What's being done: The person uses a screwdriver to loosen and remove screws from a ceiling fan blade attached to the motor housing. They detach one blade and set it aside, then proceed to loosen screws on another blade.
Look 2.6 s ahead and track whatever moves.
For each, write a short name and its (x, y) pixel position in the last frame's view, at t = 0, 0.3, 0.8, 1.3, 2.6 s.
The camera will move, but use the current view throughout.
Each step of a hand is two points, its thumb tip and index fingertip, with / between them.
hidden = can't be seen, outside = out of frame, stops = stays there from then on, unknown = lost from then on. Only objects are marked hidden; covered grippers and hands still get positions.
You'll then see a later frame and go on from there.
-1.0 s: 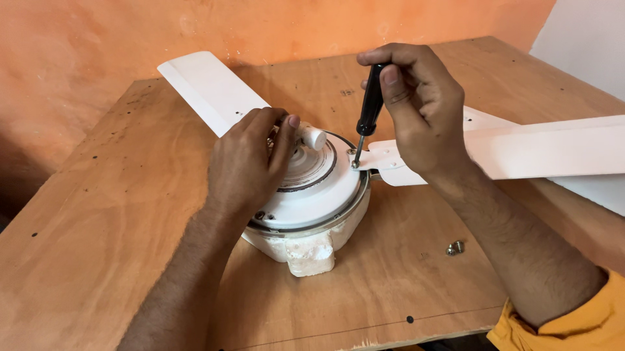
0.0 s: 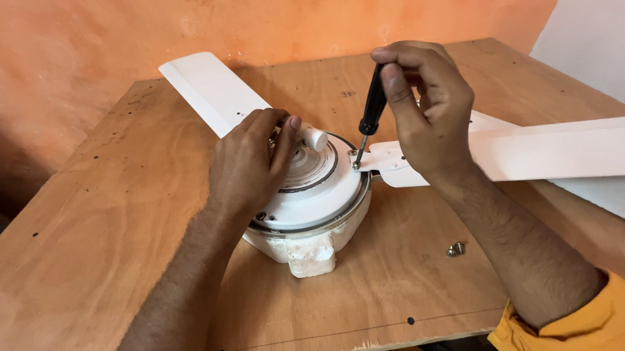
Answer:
right hand: (388, 72)/(383, 62) (387, 72)/(397, 47) (390, 71)/(391, 54) (386, 71)/(383, 58) (394, 73)/(394, 53)

